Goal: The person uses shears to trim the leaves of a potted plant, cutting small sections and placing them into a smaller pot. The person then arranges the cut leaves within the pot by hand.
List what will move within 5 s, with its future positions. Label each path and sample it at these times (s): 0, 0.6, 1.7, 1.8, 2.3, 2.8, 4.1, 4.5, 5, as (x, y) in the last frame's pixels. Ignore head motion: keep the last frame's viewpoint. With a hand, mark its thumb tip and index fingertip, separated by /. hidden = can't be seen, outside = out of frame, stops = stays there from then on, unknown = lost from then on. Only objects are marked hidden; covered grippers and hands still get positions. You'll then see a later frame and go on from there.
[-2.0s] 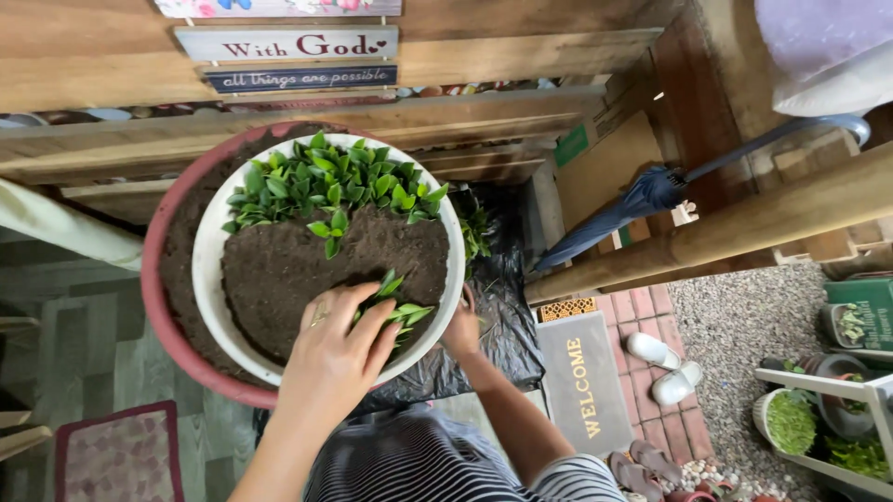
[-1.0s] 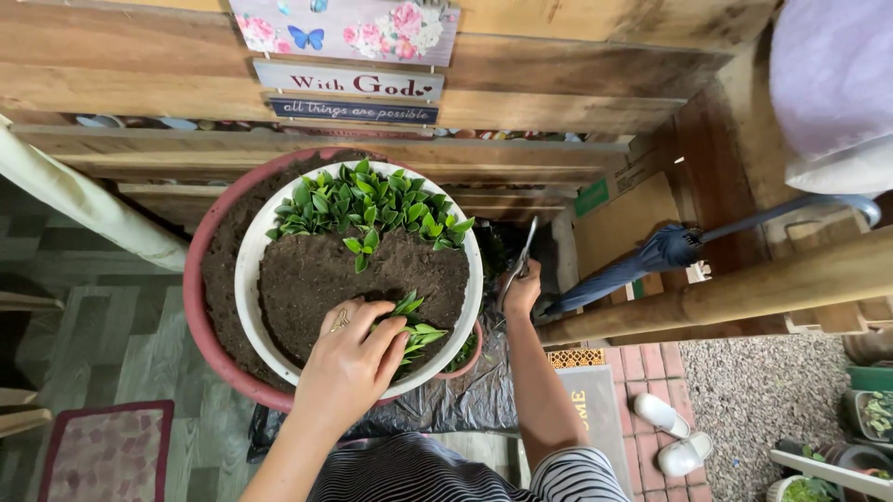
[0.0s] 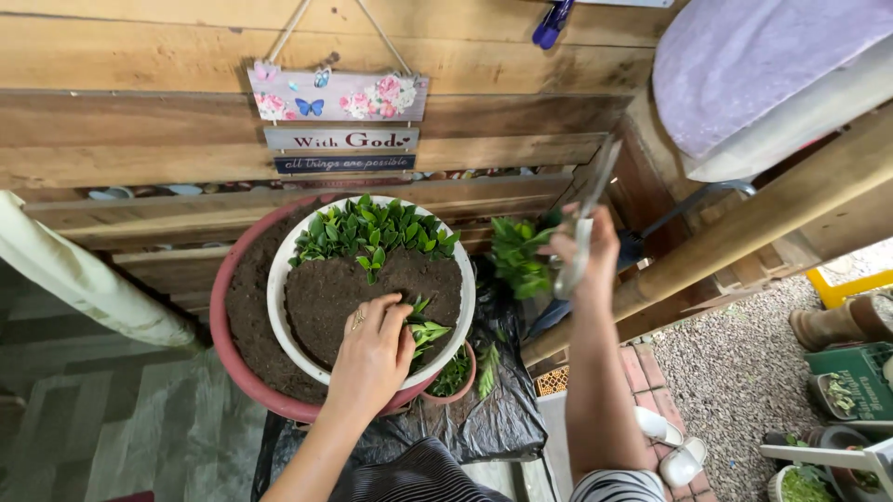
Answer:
metal shears: (583, 223) (515, 210) (479, 301) (471, 314) (446, 359) (455, 354) stops
large bunch of leafy branches: (520, 255) (426, 306) (379, 281) (383, 280) (392, 279) (394, 277) (397, 283) stops
left hand: (409, 332)/(406, 313) (419, 370)/(411, 305) (381, 318)/(371, 291) (377, 317)/(366, 286) (374, 316)/(368, 286) (378, 315)/(373, 288) (375, 317)/(379, 293) (378, 321)/(373, 285) (381, 322)/(374, 288)
right hand: (553, 237)/(568, 211) (471, 244)/(484, 206) (443, 316)/(456, 285) (440, 331)/(452, 302) (438, 382)/(451, 352) (449, 377)/(462, 347) (453, 377)/(478, 348) (459, 375)/(477, 350) (447, 380)/(467, 345)

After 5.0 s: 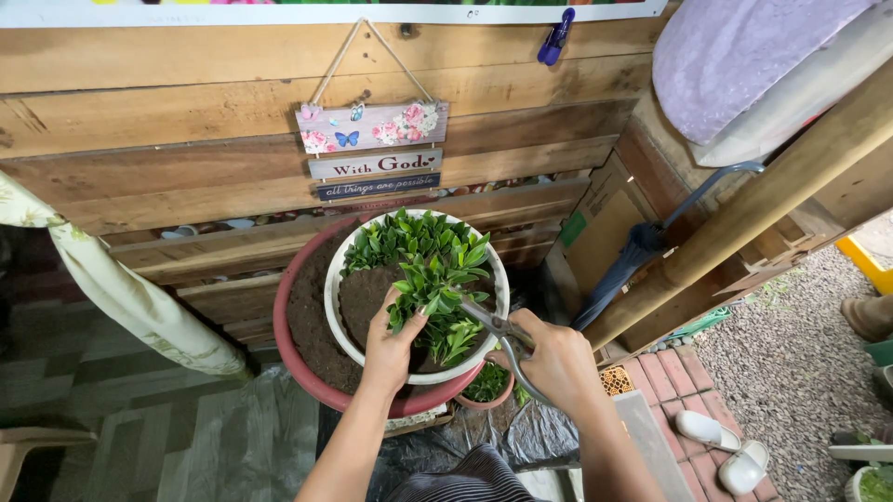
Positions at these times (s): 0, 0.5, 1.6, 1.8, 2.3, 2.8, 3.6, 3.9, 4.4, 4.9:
metal shears: (500, 329) (500, 331) (505, 341) (501, 344) (497, 351) (503, 329) (482, 351) (478, 339) (476, 342) (489, 348)
large bunch of leafy branches: (440, 276) (440, 278) (442, 286) (437, 291) (426, 300) (413, 289) (435, 281) (430, 277) (429, 275) (440, 284)
left hand: (424, 314)/(414, 286) (423, 310)/(419, 291) (429, 318)/(427, 310) (424, 319)/(424, 307) (415, 323)/(413, 310) (412, 311)/(403, 283) (404, 321)/(398, 286) (400, 315)/(400, 296) (393, 309)/(390, 297) (403, 321)/(402, 306)
right hand: (490, 355)/(505, 323) (485, 357)/(505, 322) (490, 363)/(499, 334) (490, 365)/(494, 343) (479, 369)/(492, 342) (490, 359)/(507, 326) (475, 383)/(486, 345) (469, 364)/(487, 329) (469, 371)/(487, 326) (485, 379)/(500, 347)

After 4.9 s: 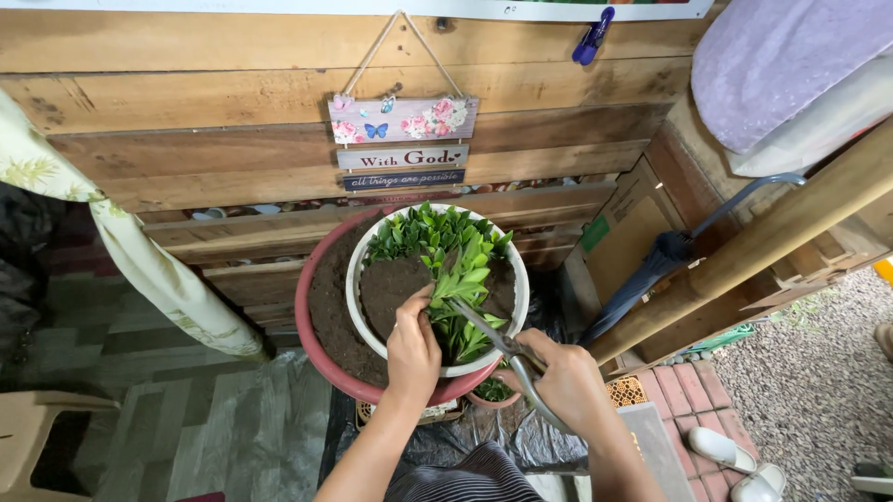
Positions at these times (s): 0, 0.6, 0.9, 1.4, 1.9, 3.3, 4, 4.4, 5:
metal shears: (505, 346) (492, 349) (488, 340) (491, 341) (496, 344) (502, 350) (497, 326) (516, 340) (511, 355)
large bunch of leafy branches: (459, 279) (458, 274) (457, 273) (462, 276) (465, 277) (468, 283) (433, 279) (435, 273) (434, 264)
left hand: (420, 313)/(420, 298) (421, 310)/(412, 290) (421, 311)/(417, 291) (421, 313)/(419, 294) (420, 315)/(422, 296) (428, 324)/(430, 304) (402, 314)/(394, 283) (398, 290)/(410, 275) (436, 306)/(415, 273)
right hand: (499, 376)/(516, 345) (486, 371)/(505, 346) (484, 366)/(504, 339) (487, 363)/(505, 336) (493, 373)/(507, 343) (496, 374)/(507, 342) (481, 346)/(496, 327) (508, 366)/(517, 342) (503, 377)/(515, 346)

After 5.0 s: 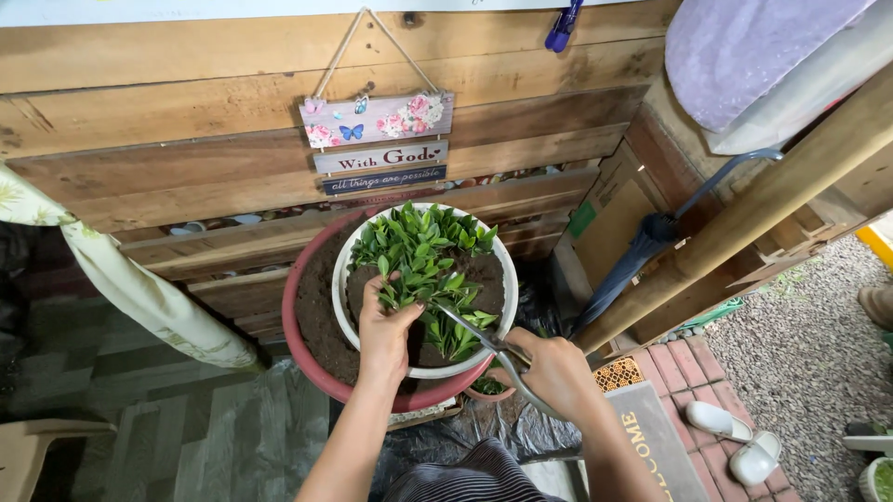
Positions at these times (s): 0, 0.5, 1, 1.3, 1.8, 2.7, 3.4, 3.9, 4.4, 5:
metal shears: (498, 351) (491, 345) (483, 345) (490, 354) (480, 352) (481, 359) (482, 355) (477, 357) (483, 363) (536, 282)
large bunch of leafy branches: (417, 265) (412, 264) (411, 260) (406, 259) (412, 263) (420, 271) (417, 268) (414, 267) (407, 265) (484, 300)
left hand: (421, 307)/(398, 276) (417, 309)/(395, 274) (412, 307)/(398, 273) (411, 303)/(379, 265) (417, 317)/(373, 262) (421, 319)/(376, 264) (423, 317)/(377, 264) (424, 319)/(382, 266) (417, 315)/(376, 268) (455, 331)/(449, 275)
right hand: (491, 374)/(502, 342) (482, 369)/(500, 344) (473, 367)/(493, 343) (482, 383)/(493, 348) (471, 376)/(491, 346) (466, 381)/(488, 349) (467, 380)/(482, 361) (462, 381)/(482, 364) (475, 402)/(485, 365) (499, 299)/(515, 270)

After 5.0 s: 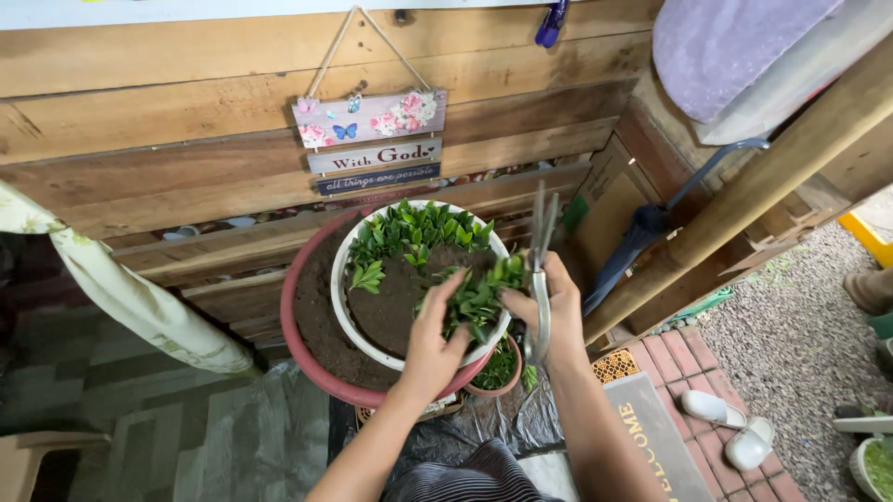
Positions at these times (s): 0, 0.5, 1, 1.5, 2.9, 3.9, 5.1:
metal shears: (539, 275) (673, 273) (555, 332) (507, 344) (576, 339) (504, 303) (478, 339)
large bunch of leafy branches: (487, 294) (603, 274) (523, 342) (505, 302) hidden hidden hidden
small leafy branch: hidden hidden hidden hidden (553, 313) (435, 276) (433, 273)
small green leaf cutting: (367, 276) (378, 266) (417, 264) (437, 282) hidden hidden hidden
left hand: (459, 326)/(452, 270) (369, 272)/(365, 241) (400, 283)/(402, 253) (427, 302)/(424, 272) (393, 295)/(391, 268) (414, 296)/(429, 298) (407, 294)/(424, 297)
right hand: (503, 292)/(518, 263) (627, 280)/(653, 259) (544, 342)/(560, 325) (499, 352)/(512, 336) (560, 340)/(571, 329) (479, 304)/(494, 266) (477, 364)/(487, 333)

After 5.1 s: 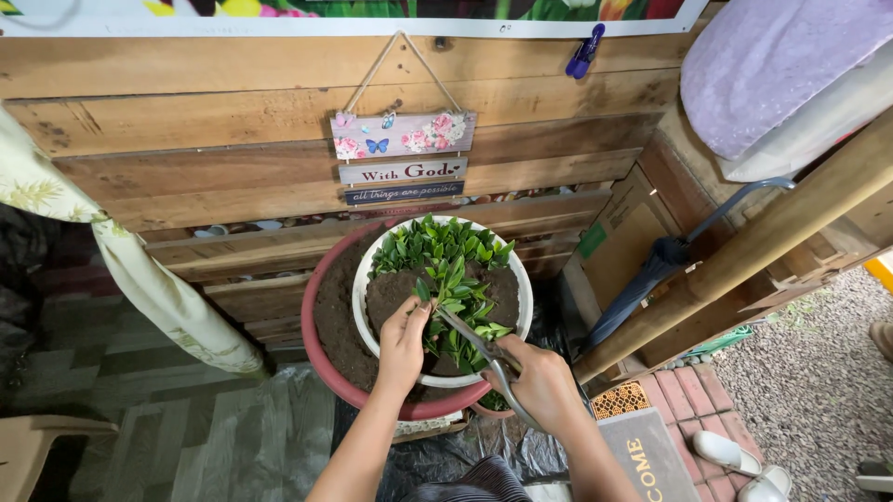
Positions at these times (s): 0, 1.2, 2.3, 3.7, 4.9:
metal shears: (488, 351) (507, 343) (539, 320) (511, 379) (520, 308)
small leafy branch: (449, 286) (456, 294) (430, 294) hidden hidden
left hand: (423, 304)/(439, 308) (434, 309)/(431, 309) (418, 301)/(426, 302) (463, 337)/(465, 322) (463, 328)/(452, 299)
right hand: (486, 376)/(497, 347) (536, 361)/(526, 336) (519, 348)/(519, 317) (494, 391)/(499, 373) (510, 318)/(526, 309)

